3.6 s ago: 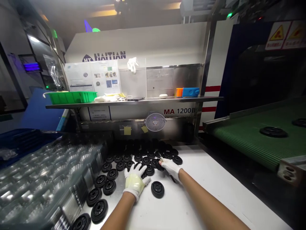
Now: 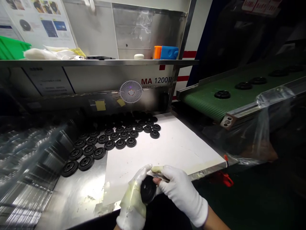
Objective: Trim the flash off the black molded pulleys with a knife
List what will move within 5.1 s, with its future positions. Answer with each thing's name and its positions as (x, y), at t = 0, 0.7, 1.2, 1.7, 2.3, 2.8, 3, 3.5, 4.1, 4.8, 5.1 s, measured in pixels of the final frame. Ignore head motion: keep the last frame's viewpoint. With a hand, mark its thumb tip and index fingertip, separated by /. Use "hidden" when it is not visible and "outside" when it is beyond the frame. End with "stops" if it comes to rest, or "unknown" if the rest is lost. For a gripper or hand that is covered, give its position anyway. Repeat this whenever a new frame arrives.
black molded pulley: (148, 190) (147, 192) (144, 182) (131, 176) (121, 185) (122, 183) (122, 184) (122, 182) stops
slim metal trimming knife: (162, 177) (209, 170) (263, 214) (209, 178) (136, 176) (133, 191) (136, 178) (133, 184) (128, 188) (133, 185) (128, 190)
left hand: (146, 170)/(148, 166) (150, 170)/(150, 166) (146, 169)/(147, 163) (130, 164)/(131, 158) (118, 167)/(120, 165) (120, 167)/(120, 165) (120, 165)/(120, 165) (119, 169)/(120, 161) (116, 162)/(115, 163) (116, 168)/(116, 163) (116, 168)/(116, 162)
right hand: (156, 177)/(153, 177) (198, 168)/(196, 168) (242, 199)/(240, 203) (208, 177)/(203, 190) (137, 179)/(139, 188) (136, 189)/(137, 199) (138, 184)/(139, 193) (135, 185)/(134, 193) (131, 188)/(132, 196) (134, 186)/(134, 193) (130, 190)/(131, 198)

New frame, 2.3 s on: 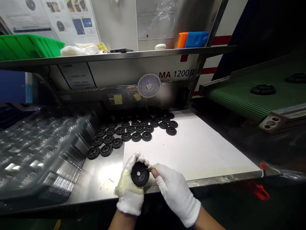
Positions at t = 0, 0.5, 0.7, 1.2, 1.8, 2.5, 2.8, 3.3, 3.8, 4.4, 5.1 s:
slim metal trimming knife: (153, 169) (151, 182) (154, 170) (151, 176) (146, 178) (149, 176) (145, 180) (145, 181) (145, 181) (148, 181) (155, 180)
left hand: (137, 157)/(138, 156) (138, 157)/(138, 155) (138, 156)/(139, 156) (137, 159)/(138, 152) (134, 153)/(134, 153) (134, 158)/(134, 154) (134, 158)/(134, 152) (134, 157)/(133, 153) (134, 157)/(133, 154) (135, 161)/(134, 153) (138, 161)/(139, 159)
right hand: (154, 171)/(156, 180) (154, 180)/(154, 190) (155, 176)/(156, 185) (152, 177)/(151, 183) (148, 178)/(149, 186) (151, 178)/(151, 184) (147, 181)/(148, 188) (148, 182)/(148, 189) (149, 183)/(149, 191) (150, 183)/(152, 191) (156, 183)/(155, 186)

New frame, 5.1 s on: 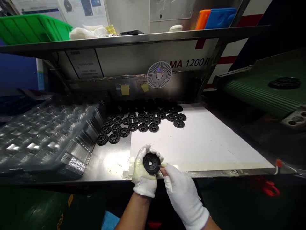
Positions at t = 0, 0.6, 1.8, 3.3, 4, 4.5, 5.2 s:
black molded pulley: (151, 164) (148, 163) (146, 161) hidden (116, 164) (103, 155) (98, 149)
black molded pulley: (284, 83) (284, 83) (284, 83) (284, 83) hidden hidden (150, 157)
slim metal trimming knife: (163, 167) (158, 170) (161, 171) hidden hidden hidden (162, 143)
right hand: (164, 170)/(162, 172) (160, 171)/(160, 178) (160, 175)/(163, 183) unknown

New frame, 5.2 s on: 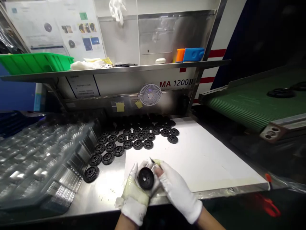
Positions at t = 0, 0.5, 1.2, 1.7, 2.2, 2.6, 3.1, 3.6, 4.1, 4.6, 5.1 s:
black molded pulley: (146, 178) (141, 180) (142, 187) (141, 186) (142, 186) (140, 180) (139, 181) (139, 181) (139, 182) (138, 183) (138, 185)
slim metal trimming knife: (156, 164) (155, 178) (152, 181) (151, 183) (151, 183) (144, 190) (146, 185) (147, 185) (147, 186) stops
left hand: (140, 165)/(145, 162) (138, 164)/(138, 165) (139, 171)/(140, 167) (138, 170)/(138, 167) (138, 171)/(137, 168) (135, 168)/(132, 164) (133, 166)/(132, 164) (133, 167)/(133, 164) (133, 168)/(133, 165) (133, 169)/(134, 166) (133, 170)/(135, 165)
right hand: (157, 171)/(156, 174) (156, 184)/(153, 180) (153, 185)/(155, 193) (153, 185)/(155, 191) (152, 187)/(154, 195) (147, 192)/(149, 201) (146, 188)/(148, 196) (148, 187)/(149, 194) (147, 189)/(148, 196) (148, 191)/(149, 197) (148, 192)/(149, 199)

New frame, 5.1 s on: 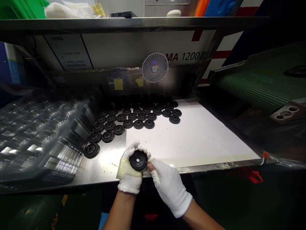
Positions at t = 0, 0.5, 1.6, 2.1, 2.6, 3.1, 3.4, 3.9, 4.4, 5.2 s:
black molded pulley: (138, 160) (138, 160) (138, 160) (137, 160) (140, 163) (147, 168) (149, 173) (150, 175) (151, 177) (156, 182)
slim metal trimming knife: (150, 163) (150, 163) (160, 168) (151, 179) (182, 175) (223, 189) (208, 171) (197, 170) (197, 171) (191, 170)
left hand: (135, 148)/(136, 143) (135, 148)/(137, 143) (136, 148)/(135, 146) (133, 146)/(133, 146) (133, 150)/(136, 144) (141, 154)/(149, 153) (143, 155)/(154, 155) (142, 159)/(157, 163) (142, 158)/(159, 167) (148, 162)/(163, 172)
right hand: (151, 166)/(150, 172) (151, 167)/(150, 172) (159, 177)/(161, 175) (149, 180)/(156, 188) (186, 184)/(172, 162) (196, 176)/(190, 176) (186, 161)/(172, 158) (174, 166)/(171, 178) (176, 169)/(172, 172) (168, 169)/(166, 179)

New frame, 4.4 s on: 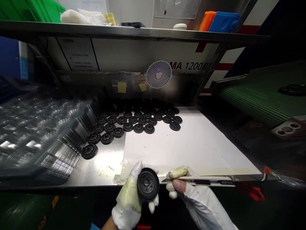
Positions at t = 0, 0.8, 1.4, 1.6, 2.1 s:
black molded pulley: (148, 183) (152, 189) (152, 186) stops
slim metal trimming knife: (196, 181) (190, 180) (190, 183) (189, 182) (186, 180)
left hand: (140, 163)/(157, 174) (146, 167)/(161, 179) unknown
right hand: (175, 177)/(170, 180) (167, 177)/(164, 187) (161, 177)/(164, 191) (160, 177)/(165, 193) (161, 176)/(165, 196)

